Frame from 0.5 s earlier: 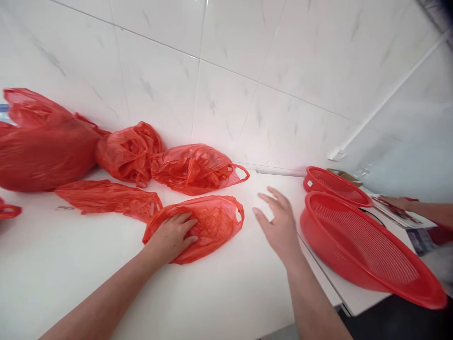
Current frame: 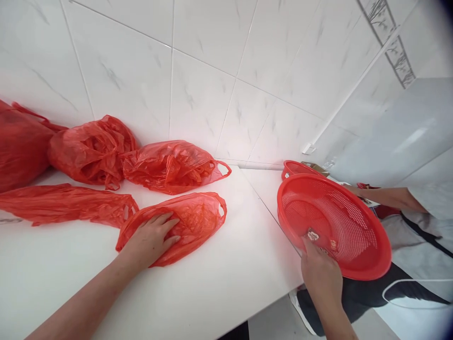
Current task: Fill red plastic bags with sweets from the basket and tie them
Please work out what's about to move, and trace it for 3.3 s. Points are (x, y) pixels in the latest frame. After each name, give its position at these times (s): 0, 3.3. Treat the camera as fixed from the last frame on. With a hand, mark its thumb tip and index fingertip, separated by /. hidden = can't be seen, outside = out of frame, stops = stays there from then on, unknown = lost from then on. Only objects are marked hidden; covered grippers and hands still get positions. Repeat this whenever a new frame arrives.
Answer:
red plastic basket: (331, 227) (291, 232)
handful of wrapped sweets: (319, 238) (253, 199)
left hand: (176, 234)/(178, 221) (181, 249)/(186, 255)
right hand: (308, 249)/(306, 238) (258, 198)/(256, 199)

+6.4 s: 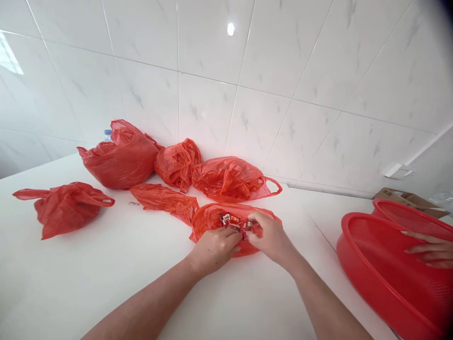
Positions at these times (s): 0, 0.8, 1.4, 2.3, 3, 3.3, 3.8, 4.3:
red plastic bag: (230, 230) (230, 232) (237, 233) stops
left hand: (234, 239)/(236, 240) (214, 218)/(217, 218) (230, 250)/(240, 229) (224, 239)/(235, 238) (222, 241)/(230, 237) (222, 240)/(229, 240) (226, 236)/(234, 225) (224, 230)/(226, 220)
right hand: (254, 231)/(251, 227) (238, 226)/(233, 226) (241, 226)/(243, 217) (239, 224)/(230, 223) (241, 226)/(231, 216) (241, 226)/(232, 217) (254, 213)/(248, 214) (254, 212)/(263, 225)

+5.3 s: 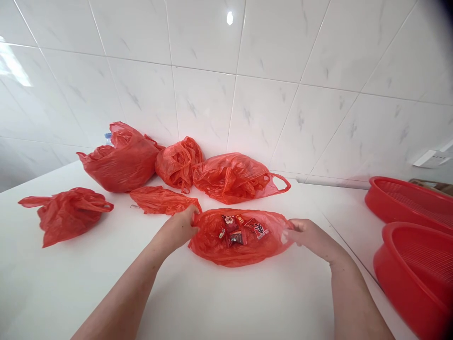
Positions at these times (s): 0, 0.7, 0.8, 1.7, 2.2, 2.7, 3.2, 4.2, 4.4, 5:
red plastic bag: (239, 237) (252, 222) (253, 221) (250, 232) (248, 244) (247, 259) (240, 270) (241, 272) (241, 275) (237, 272)
handful of wrapped sweets: (239, 230) (231, 218) (229, 215) hidden hidden hidden hidden hidden hidden hidden
left hand: (200, 225)/(199, 213) (185, 199)/(188, 186) (178, 196)/(189, 184) unknown
right hand: (285, 230)/(293, 237) (319, 211)/(313, 196) (312, 210)/(297, 194) (301, 205)/(294, 207) (299, 206)/(282, 199) (285, 210)/(257, 218) (250, 221)/(246, 223) (244, 219)/(246, 233) (240, 222)/(243, 236) (236, 233)/(237, 226)

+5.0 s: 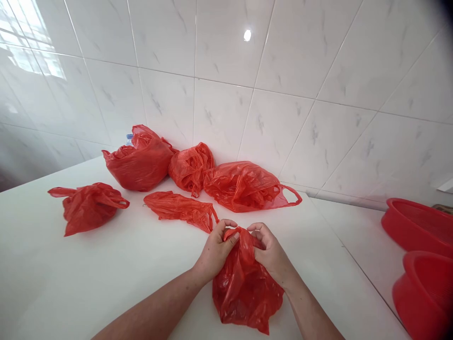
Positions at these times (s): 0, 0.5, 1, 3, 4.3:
red plastic bag: (246, 283) (246, 282) (247, 272) (233, 233) (156, 195)
red plastic bag: (181, 209) (181, 209) (181, 209) (181, 209) (217, 216)
left hand: (239, 233)/(237, 229) (241, 241)/(235, 242) (230, 235)/(236, 237) (217, 235)/(218, 243) (164, 198)/(149, 193)
right hand: (246, 243)/(247, 235) (251, 237)/(247, 236) (269, 228)/(268, 222) (258, 232)/(245, 229) (249, 238)/(246, 230)

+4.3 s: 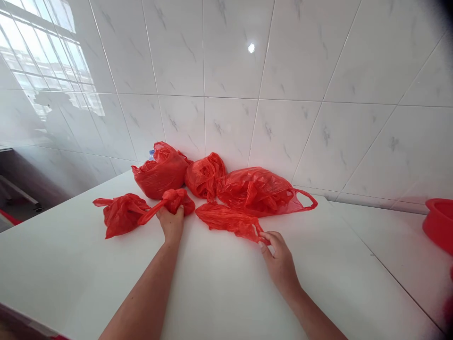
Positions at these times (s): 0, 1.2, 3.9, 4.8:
red plastic bag: (230, 221) (224, 233) (252, 256) (262, 258)
left hand: (182, 205)/(169, 200) (238, 230)/(240, 222) (234, 254)/(248, 238) (255, 280)/(252, 288)
right hand: (262, 243)/(259, 234) (252, 251)/(244, 239) (262, 263)/(256, 249) (285, 242)/(278, 233)

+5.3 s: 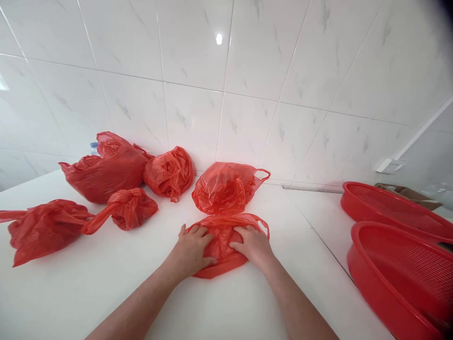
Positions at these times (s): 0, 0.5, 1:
red plastic basket: (403, 279) (403, 279) outside
left hand: (215, 259)/(216, 240) (210, 244)/(219, 238) (199, 226)/(194, 219)
right hand: (231, 242)/(233, 229) (306, 261)/(306, 244) outside/(416, 339)

